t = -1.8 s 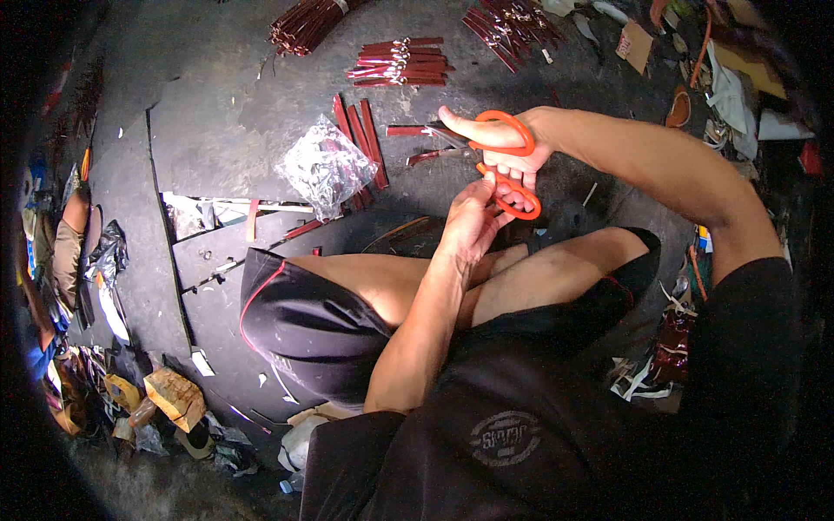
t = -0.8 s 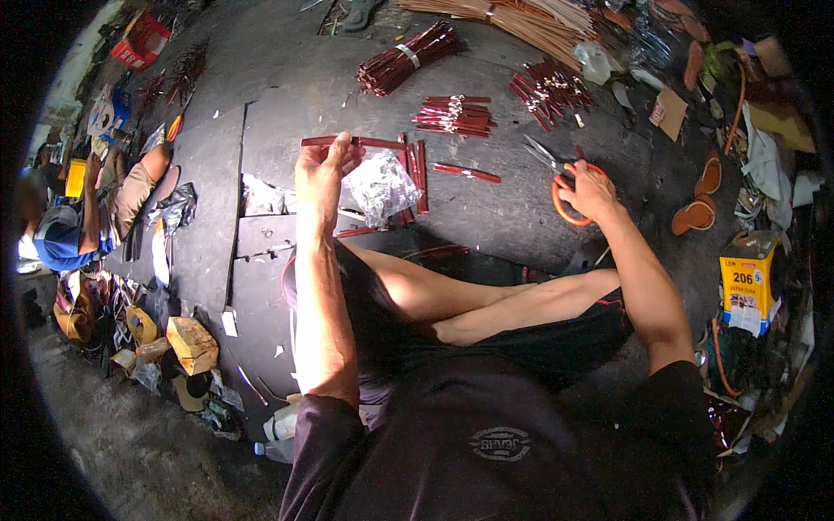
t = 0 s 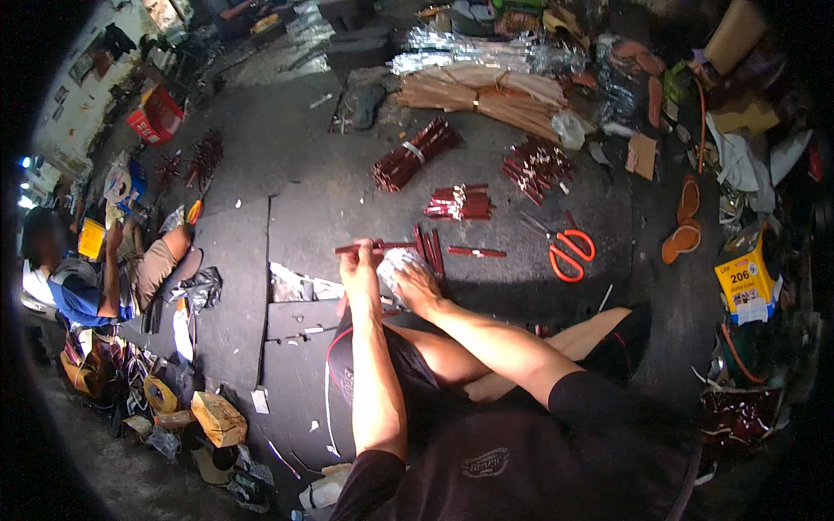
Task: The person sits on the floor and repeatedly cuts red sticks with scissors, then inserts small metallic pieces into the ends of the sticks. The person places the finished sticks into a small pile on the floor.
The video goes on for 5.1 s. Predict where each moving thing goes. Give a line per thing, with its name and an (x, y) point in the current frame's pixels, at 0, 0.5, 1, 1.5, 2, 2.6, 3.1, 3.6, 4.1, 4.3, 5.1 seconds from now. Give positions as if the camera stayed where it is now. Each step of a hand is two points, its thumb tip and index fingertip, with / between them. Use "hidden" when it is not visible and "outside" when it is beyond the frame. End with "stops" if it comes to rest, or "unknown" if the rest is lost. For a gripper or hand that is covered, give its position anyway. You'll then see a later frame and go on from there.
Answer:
flat dark red stick: (375, 246) (374, 251) (353, 248) (417, 272) (472, 289) (478, 291) (469, 290) (460, 271) (466, 265) (469, 268) (479, 271)
small metal clip: hidden hidden hidden (440, 257) (489, 289) (496, 291) (488, 285) (520, 238) (491, 275) stops
left hand: (364, 242)/(367, 240) (368, 240)/(374, 240) (363, 241)/(370, 240) (427, 255)/(437, 256) (471, 282)/(489, 285) (480, 289)/(501, 284) (477, 283)/(485, 283) (449, 262)/(464, 252) (453, 270)/(464, 265) (457, 273)/(470, 272) (477, 279)/(478, 265)
right hand: (396, 288)/(394, 272) (402, 270)/(403, 260) (403, 262)/(404, 261) (449, 261)/(451, 257) (505, 309)/(504, 269) (512, 305)/(513, 280) (513, 293)/(511, 271) (527, 254)/(528, 246) (508, 286)/(504, 278) stops

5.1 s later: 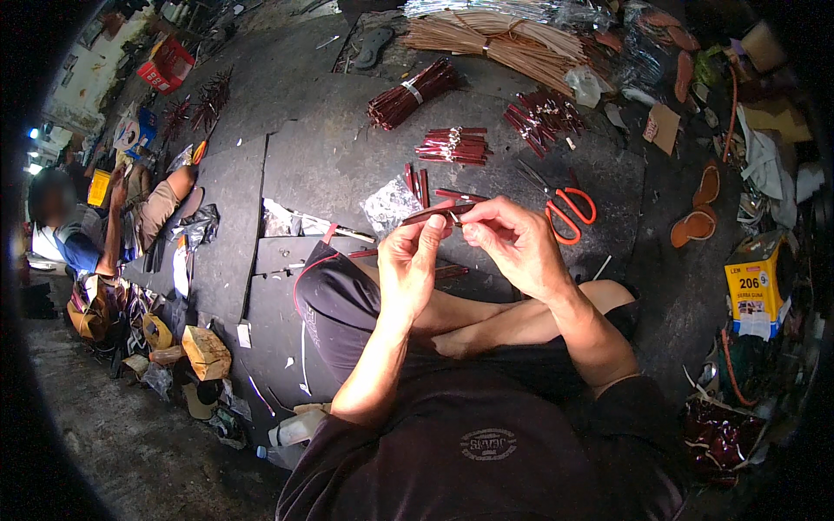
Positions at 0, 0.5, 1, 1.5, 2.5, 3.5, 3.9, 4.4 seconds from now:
flat dark red stick: (444, 212) (450, 217) (446, 221) (456, 204) (460, 205) (453, 224) (456, 220) (457, 231)
small metal clip: (455, 218) (458, 220) (454, 221) (451, 219) (452, 225) (451, 230) (452, 228) (454, 235)
left hand: (441, 220)/(447, 207) (455, 232)/(453, 204) (453, 232)/(450, 205) (443, 227)/(433, 203) (442, 230)/(437, 209) (446, 243)/(443, 221) (449, 239)/(445, 217) (447, 244)/(448, 225)
right hand: (473, 229)/(469, 220) (469, 230)/(468, 221) (465, 228)/(461, 216) (466, 227)/(466, 212) (466, 233)/(462, 218) (471, 240)/(492, 197) (467, 237)/(465, 222) (467, 243)/(469, 222)

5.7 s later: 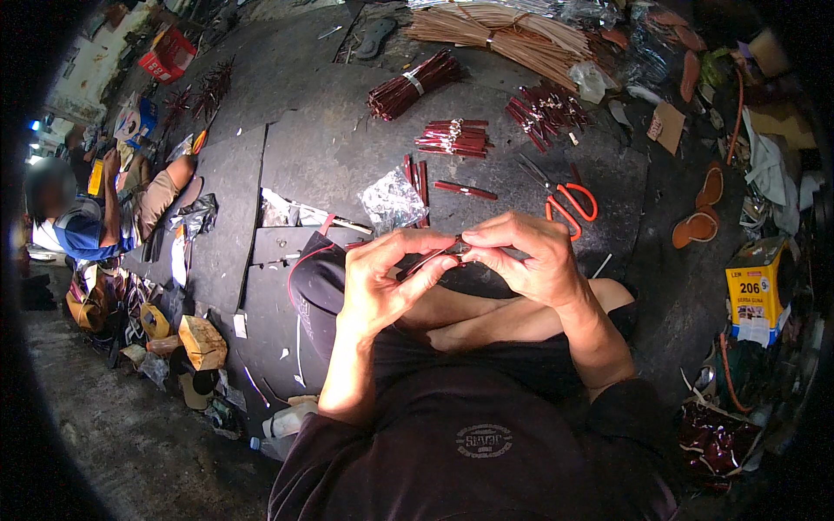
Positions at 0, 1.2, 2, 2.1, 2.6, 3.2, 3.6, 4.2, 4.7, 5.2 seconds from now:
flat dark red stick: (459, 245) (457, 214) (457, 232) (457, 240) (452, 220) (375, 183) (447, 225) (421, 207) (426, 210) (422, 223)
small metal clip: (459, 251) (449, 223) (451, 250) (449, 255) (451, 233) (462, 235) (460, 228) (452, 241) (461, 244) (459, 246)
left hand: (450, 261)/(443, 241) (444, 227)/(436, 201) (436, 243)/(446, 230) (440, 246)/(446, 237) (438, 230)/(443, 214) (382, 202)/(377, 198) (452, 235)/(445, 212) (438, 239)/(443, 218) (448, 246)/(451, 228) (446, 250)/(445, 232)
right hand: (471, 255)/(474, 238) (463, 233)/(472, 219) (467, 260)/(464, 241) (460, 269)/(463, 250) (461, 243)/(466, 223) (477, 246)/(481, 232) (472, 239)/(472, 226) (470, 249)/(468, 236) (474, 248)/(479, 242) (474, 236)/(476, 227)

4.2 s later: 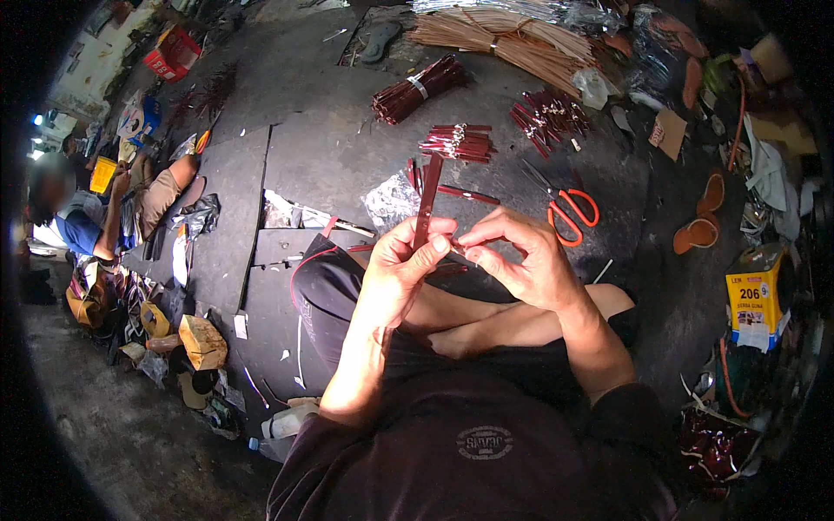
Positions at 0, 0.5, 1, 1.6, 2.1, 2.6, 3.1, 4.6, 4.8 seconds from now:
flat dark red stick: (426, 211) (431, 214) (427, 227) (437, 244) (446, 215) (477, 253) (468, 231) (462, 214) (460, 214)
small metal clip: (456, 245) (464, 248) (462, 250) (460, 258) (463, 237) (475, 248) (464, 243) (469, 236) (477, 222)
left hand: (442, 243)/(447, 223) (452, 250)/(455, 233) (450, 254)/(449, 237) (446, 250)/(453, 237) (454, 238)/(452, 233) (462, 255)/(459, 244) (459, 246)/(455, 242) (439, 225)/(443, 215) (432, 219)/(440, 213)
right hand: (474, 254)/(472, 241) (478, 252)/(483, 246) (478, 240)/(479, 232) (477, 260)/(470, 248) (472, 251)/(473, 225) (478, 261)/(478, 242) (474, 248)/(465, 226) (484, 240)/(484, 230) (489, 231)/(491, 220)

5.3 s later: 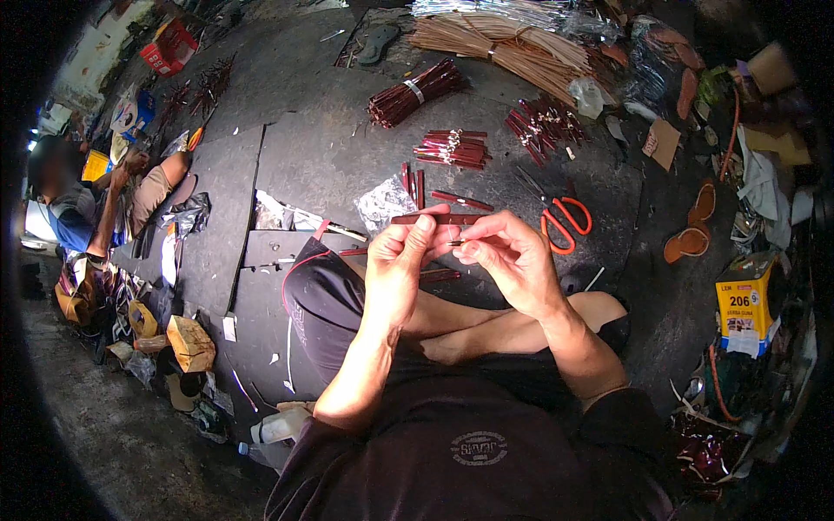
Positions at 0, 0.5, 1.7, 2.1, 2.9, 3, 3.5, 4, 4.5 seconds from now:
flat dark red stick: (440, 219) (440, 221) (463, 224) (460, 227) (457, 229) (460, 228) (458, 234) (461, 253) (462, 254)
left hand: (423, 218)/(439, 224) (414, 219)/(438, 216) (457, 250)/(446, 223) (455, 253)/(442, 225) (448, 249)/(444, 224) (438, 242)/(440, 219) (452, 253)/(449, 229) (455, 275)/(447, 246) (453, 268)/(440, 245)
right hand: (471, 249)/(470, 237) (479, 241)/(473, 231) (473, 247)/(474, 231) (473, 248)/(472, 232) (472, 247)/(466, 235) (471, 251)/(468, 237) (474, 251)/(471, 234) (469, 268)/(471, 244) (471, 268)/(478, 246)

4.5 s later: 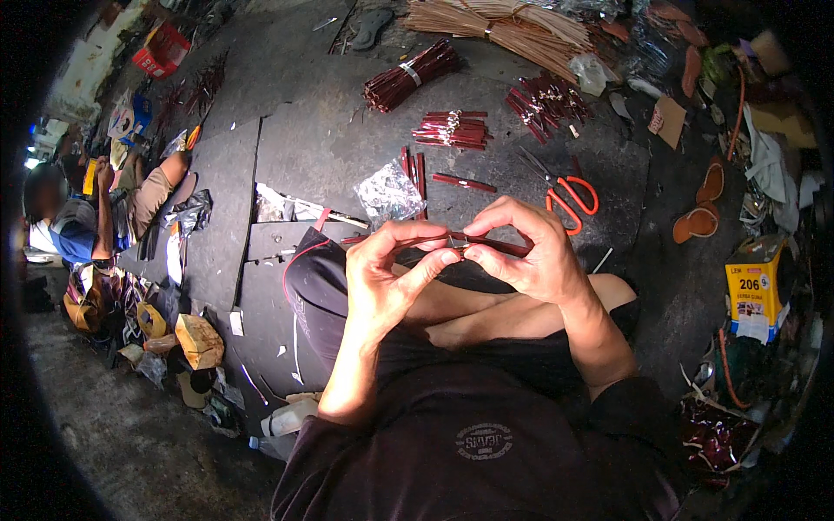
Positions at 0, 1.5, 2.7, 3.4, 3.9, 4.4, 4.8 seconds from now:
flat dark red stick: (461, 238) (451, 219) (456, 228) (452, 228) (457, 230) (456, 226) (455, 233)
small metal clip: (459, 241) (462, 221) (462, 228) (454, 229) (460, 231) (456, 227) (460, 234)
left hand: (453, 254)/(438, 230) (426, 216)/(438, 212) (449, 232)/(448, 219) (441, 231)/(444, 216) (452, 235)/(450, 219) stops
right hand: (472, 253)/(477, 230) (480, 224)/(472, 229) (475, 233)/(473, 225) (469, 236)/(463, 227) (467, 230)/(470, 225) (464, 235)/(465, 224) (466, 238)/(471, 229)

